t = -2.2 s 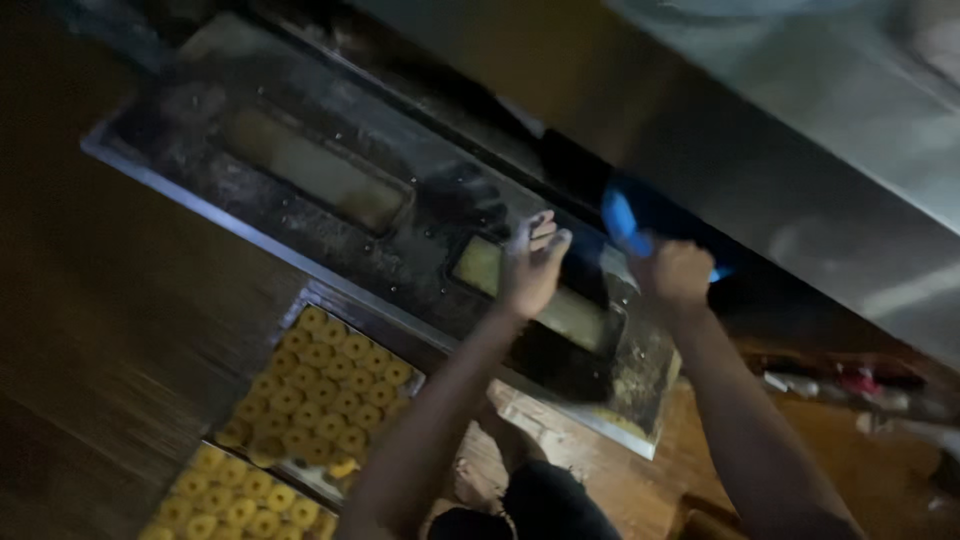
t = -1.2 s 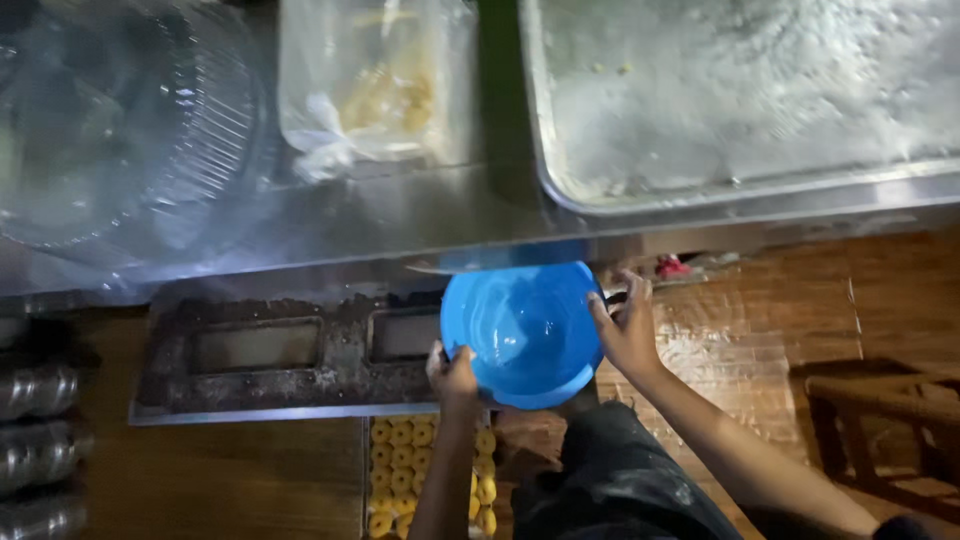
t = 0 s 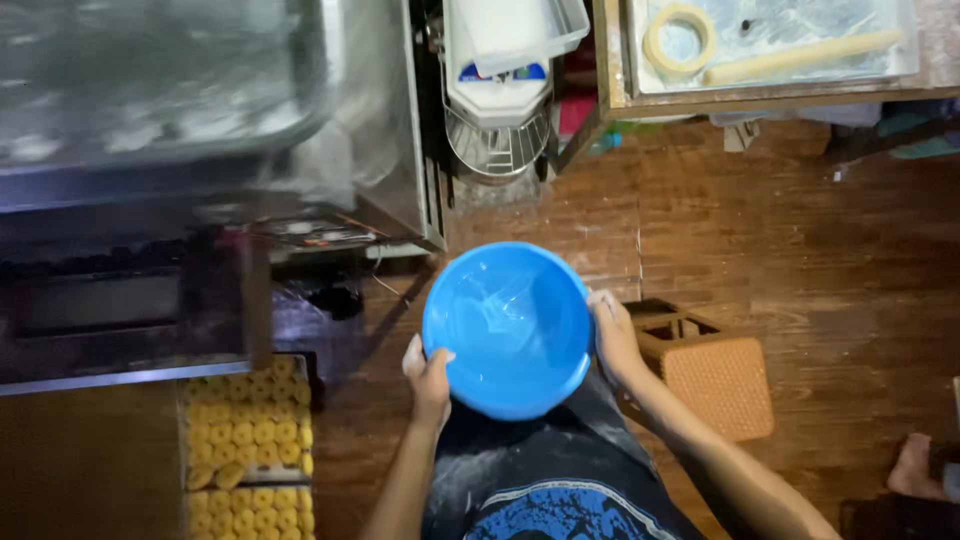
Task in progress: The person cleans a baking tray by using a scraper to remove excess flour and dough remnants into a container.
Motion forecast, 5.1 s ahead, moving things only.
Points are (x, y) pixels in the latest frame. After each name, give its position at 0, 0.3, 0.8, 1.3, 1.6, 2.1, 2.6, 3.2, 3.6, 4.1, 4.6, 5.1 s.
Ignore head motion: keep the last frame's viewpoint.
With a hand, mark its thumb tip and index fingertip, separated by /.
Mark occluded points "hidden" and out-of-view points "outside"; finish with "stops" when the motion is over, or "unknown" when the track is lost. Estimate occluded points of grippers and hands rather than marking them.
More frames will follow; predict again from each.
blue plastic basin: (507, 330) (531, 237) (515, 178) (519, 177) (515, 178) (511, 161) (509, 139) (508, 117) (505, 117) (514, 120) (605, 154) outside
left hand: (454, 359)/(427, 337) (481, 293)/(455, 282) (482, 242)/(460, 238) (488, 236)/(465, 242) (484, 228)/(461, 235) (480, 207)/(460, 220) (468, 181)/(464, 192) (447, 146)/(449, 156) (442, 136)/(445, 142) (468, 178)/(463, 185) (461, 196)/(502, 210) (565, 208)/(554, 223)
right hand: (592, 309)/(586, 317) (597, 228)/(595, 241) (575, 183)/(572, 190) (569, 184)/(563, 195) (564, 184)/(563, 194) (564, 185)/(558, 198) (559, 171)/(558, 184) (549, 157)/(555, 160) (550, 152)/(557, 153) (547, 167)/(551, 181) (632, 218)/(618, 207) outside

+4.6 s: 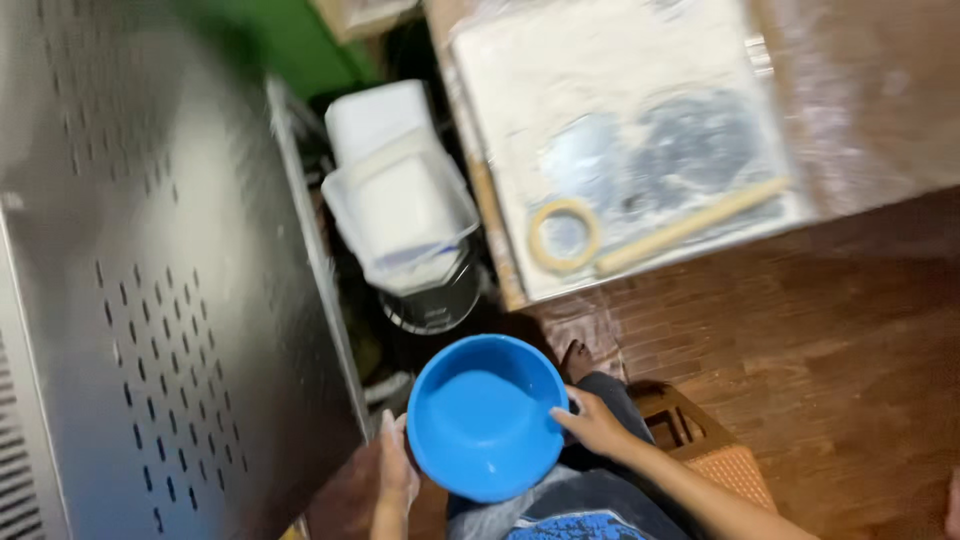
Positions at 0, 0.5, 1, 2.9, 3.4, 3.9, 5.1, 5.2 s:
blue plastic basin: (487, 417) (931, 141) outside stops
wooden ring: (564, 234) (564, 234) (564, 234) (564, 234) (564, 234) (564, 234) (559, 195) (558, 193)
left hand: (386, 419)/(433, 413) (499, 381)/(495, 391) (517, 426)/(529, 422) (102, 420)/(121, 410) outside (394, 483)/(398, 471) (589, 227)/(580, 218) (588, 224)/(582, 219)
right hand: (551, 416)/(541, 392) (931, 242)/(926, 229) (900, 179)/(872, 188) unknown

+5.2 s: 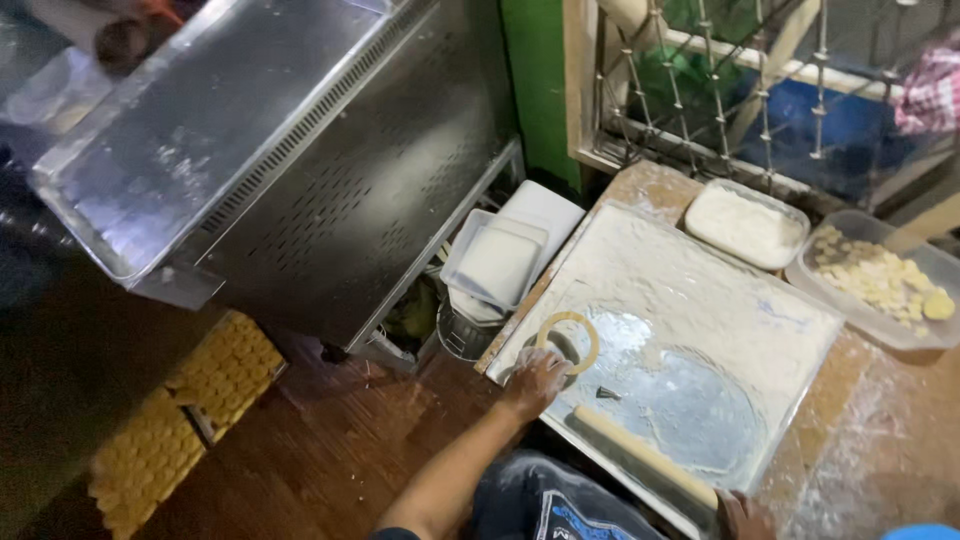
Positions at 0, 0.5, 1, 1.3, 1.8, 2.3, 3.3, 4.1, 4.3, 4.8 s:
wooden rolling pin: (645, 456) (780, 443) (827, 491) (811, 489) outside outside outside stops
wooden ring: (567, 342) (578, 342) (798, 460) (807, 466) (807, 466) (807, 466) (807, 466) (892, 451) (926, 417) outside
left hand: (566, 380)/(569, 374) (579, 385)/(579, 376) (751, 494)/(766, 487) (740, 486)/(761, 469) (586, 433)/(581, 405) (554, 461)/(550, 437) (603, 409)/(608, 405) (599, 379)/(603, 385) (623, 380)/(629, 374) (914, 416)/(937, 412)
right hand: (710, 512)/(708, 475) (756, 527)/(784, 521) outside (784, 530)/(776, 530) outside (924, 357)/(928, 350) (702, 445)/(704, 429) (834, 473)/(857, 467) (899, 446)/(901, 434) outside

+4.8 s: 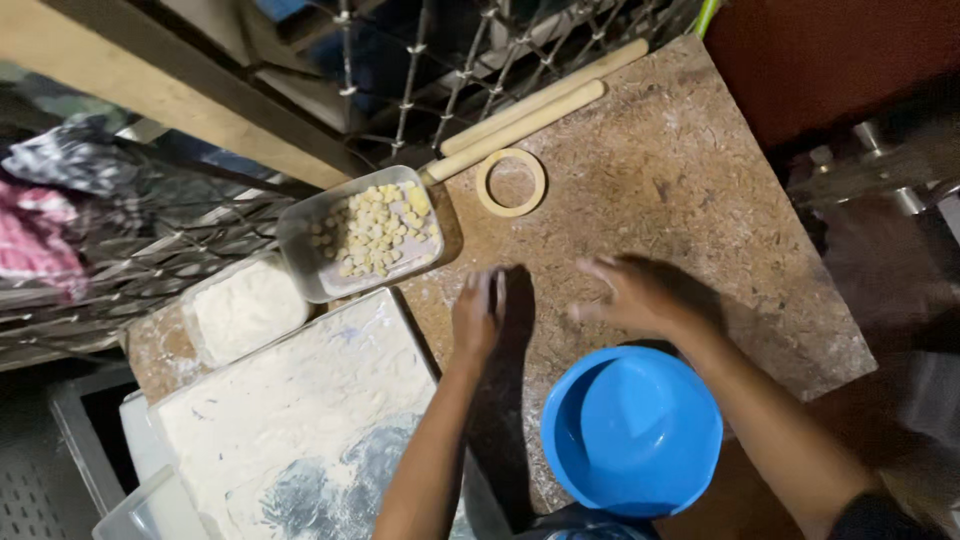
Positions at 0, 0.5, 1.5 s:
blue plastic basin: (631, 430) (668, 255) hidden
left hand: (494, 300)/(500, 279) (482, 257)/(455, 230) outside
right hand: (576, 318)/(576, 276) (723, 234)/(725, 225) (476, 347)/(472, 336)

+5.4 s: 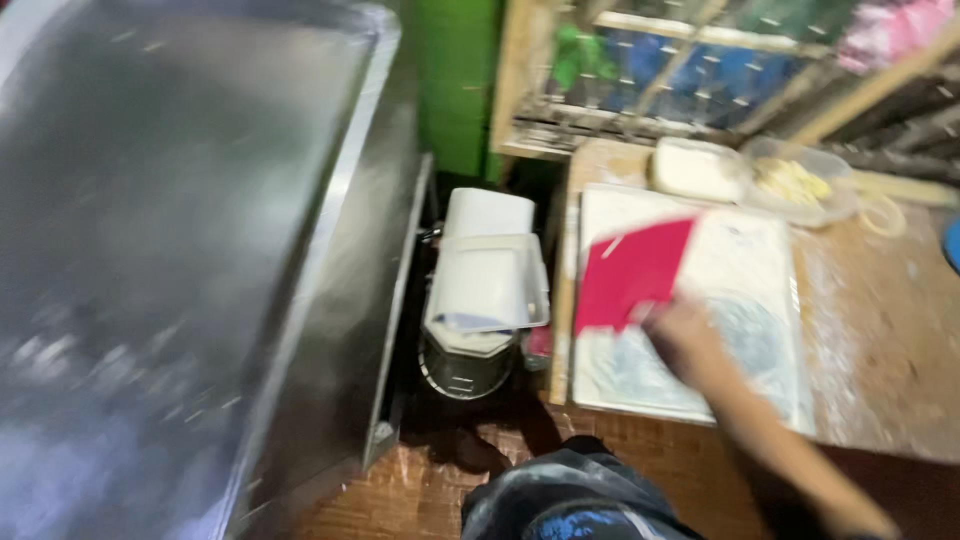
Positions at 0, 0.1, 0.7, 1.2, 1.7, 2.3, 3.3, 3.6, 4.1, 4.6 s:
red plastic dough scraper: (633, 274) (626, 362) (743, 400) (772, 337) (765, 362) (780, 317) (712, 370) (680, 309) (668, 347) (634, 402)
right hand: (619, 323)/(621, 301) (627, 402)/(623, 378) (752, 489)/(753, 466) (758, 455)/(765, 442) (784, 460)/(776, 457) (789, 429)/(794, 420) (779, 420)/(790, 412) stops

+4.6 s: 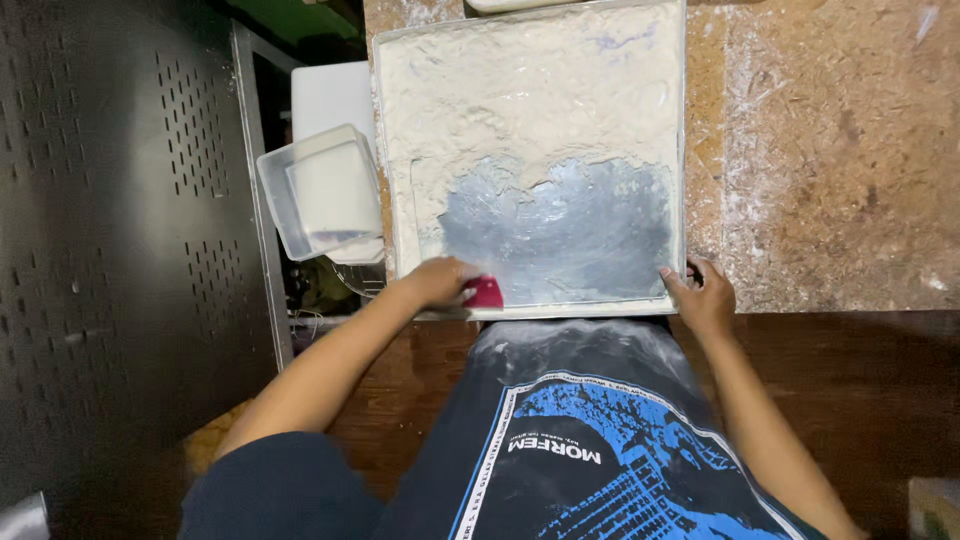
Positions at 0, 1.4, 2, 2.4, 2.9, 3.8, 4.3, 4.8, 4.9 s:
red plastic dough scraper: (482, 293) (590, 203) (643, 120) (654, 118) (663, 198) (656, 183) (605, 215) (466, 132) (471, 135)
left hand: (477, 296)/(485, 283) (575, 203)/(590, 193) (622, 138)/(644, 126) (634, 144)/(647, 137) (643, 216)/(655, 201) (641, 205)/(649, 196) (589, 222)/(599, 212) (457, 148)/(464, 133) (457, 160)/(464, 143)
right hand: (664, 279)/(686, 263) (662, 279)/(681, 269) (659, 285)/(674, 274) (659, 290)/(676, 276) (671, 293)/(677, 280) (668, 307)/(674, 275) (677, 305)/(687, 273) stops

